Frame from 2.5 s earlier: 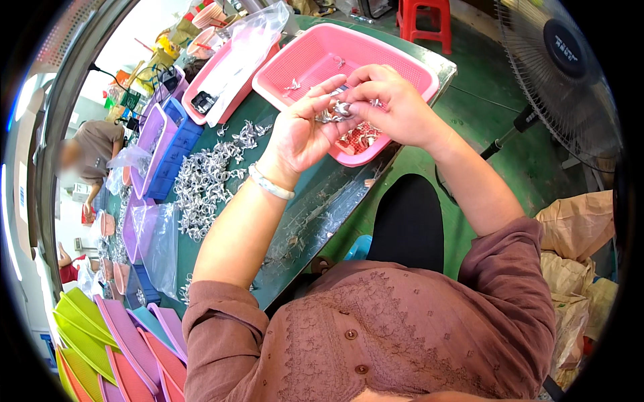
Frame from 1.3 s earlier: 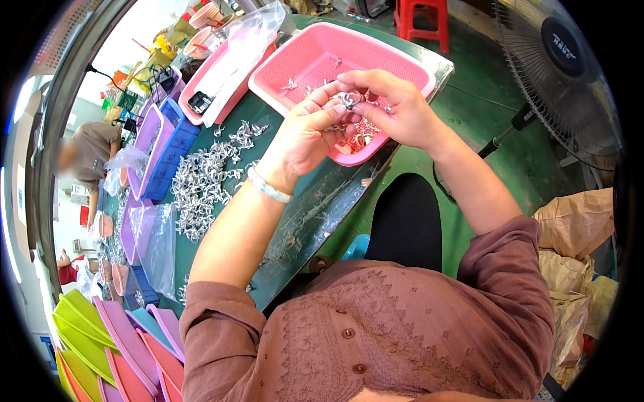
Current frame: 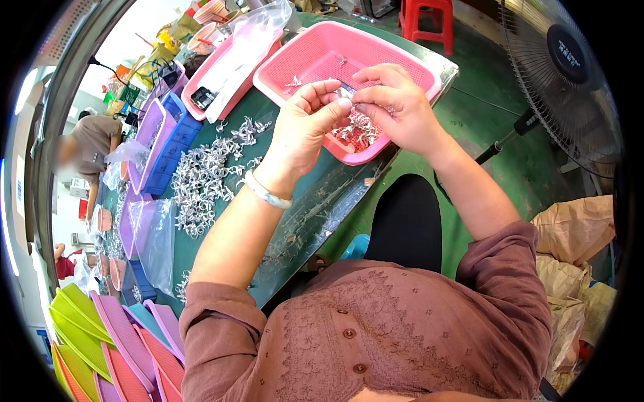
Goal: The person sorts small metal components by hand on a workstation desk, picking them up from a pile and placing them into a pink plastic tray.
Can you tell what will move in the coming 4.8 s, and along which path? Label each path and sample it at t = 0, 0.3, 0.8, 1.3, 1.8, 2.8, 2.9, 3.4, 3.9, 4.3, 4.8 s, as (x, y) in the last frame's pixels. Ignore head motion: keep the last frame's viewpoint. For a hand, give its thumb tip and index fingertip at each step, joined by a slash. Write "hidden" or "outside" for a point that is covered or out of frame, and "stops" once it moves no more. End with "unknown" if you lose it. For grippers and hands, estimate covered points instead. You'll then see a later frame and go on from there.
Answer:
left hand: (339, 98)/(343, 87) (327, 96)/(342, 87) (345, 83)/(353, 76) (325, 117)/(342, 109) (329, 109)/(335, 102) (320, 77)/(333, 71) (318, 73)/(335, 71) (336, 78)/(341, 77) (325, 76)/(330, 76) (326, 79)/(334, 76) (326, 76)/(337, 78)
right hand: (364, 107)/(359, 98) (366, 101)/(363, 78) (378, 86)/(373, 69) (378, 90)/(374, 79) (375, 94)/(371, 84) (352, 97)/(345, 72) (352, 97)/(346, 72) (355, 100)/(346, 77) (363, 91)/(352, 79) (358, 96)/(349, 80) (366, 67)/(353, 76)

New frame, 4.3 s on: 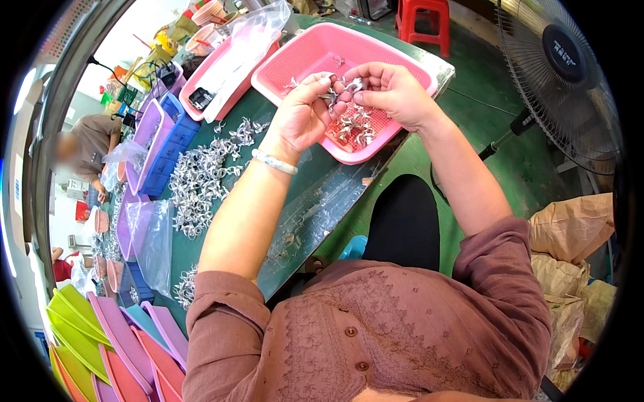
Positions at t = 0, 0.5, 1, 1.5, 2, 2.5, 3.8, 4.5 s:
tangled bunch of silver metal rings: (337, 90) (331, 96) (333, 92) (334, 90) (349, 87) (350, 88) (355, 92) (351, 93)
left hand: (324, 80)/(332, 77) (324, 77)/(334, 78) (324, 76)/(336, 78) (323, 81)/(340, 73) (344, 94)/(345, 67) (343, 95)/(347, 72) (352, 96)/(352, 86) (348, 95)/(348, 84)
right hand: (356, 97)/(346, 81) (364, 68)/(350, 77) (376, 58)/(351, 75) (359, 83)/(349, 75) (352, 96)/(342, 79) (353, 86)/(349, 85) (355, 89)/(348, 82) (365, 90)/(361, 83)

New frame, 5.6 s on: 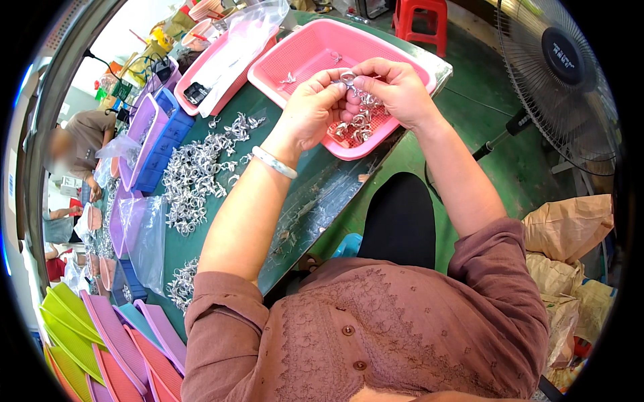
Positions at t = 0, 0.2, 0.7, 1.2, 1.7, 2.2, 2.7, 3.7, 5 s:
silver metal ring: hidden hidden hidden hidden hidden (222, 192) (229, 195) (205, 228) (206, 227)
left hand: (342, 83)/(353, 78) (347, 87)/(349, 74) (346, 89)/(345, 75) (225, 142)/(231, 130) (195, 226)/(198, 215) (185, 233)/(187, 226) (236, 256)/(236, 253) (201, 232)/(204, 225) (200, 233)/(202, 225)
right hand: (358, 81)/(352, 76) (359, 87)/(353, 80) (369, 80)/(359, 75) (374, 73)/(365, 68) (358, 76)/(349, 73) (236, 198)/(233, 194) (233, 197)/(230, 193) (211, 235)/(200, 225) (211, 225)/(207, 223)

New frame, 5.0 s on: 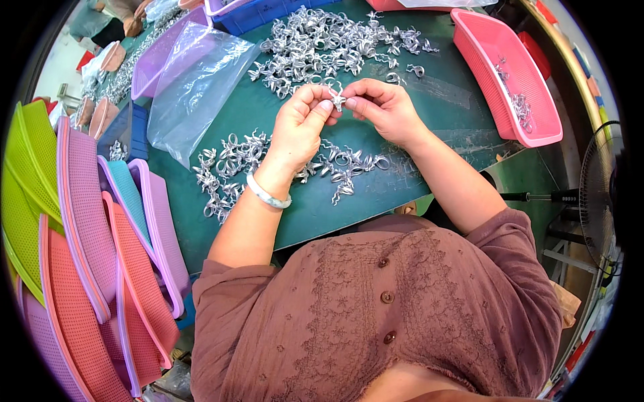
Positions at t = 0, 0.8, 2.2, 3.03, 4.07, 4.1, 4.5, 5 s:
silver metal ring: (338, 100) (341, 95) (333, 100) (321, 96) hidden hidden hidden hidden
left hand: (330, 101)/(336, 95) (336, 105)/(338, 99) (321, 97)/(336, 88) (313, 100)/(334, 89) (351, 143)/(347, 143) (350, 143)/(345, 143) (333, 109)/(328, 111) (317, 95)/(316, 86)
right hand: (349, 102)/(342, 97) (353, 103)/(348, 97) (357, 101)/(348, 88) (356, 98)/(347, 90) (343, 87)/(337, 77) (341, 86)/(335, 76) (335, 88)/(333, 83) (335, 99)/(332, 91)

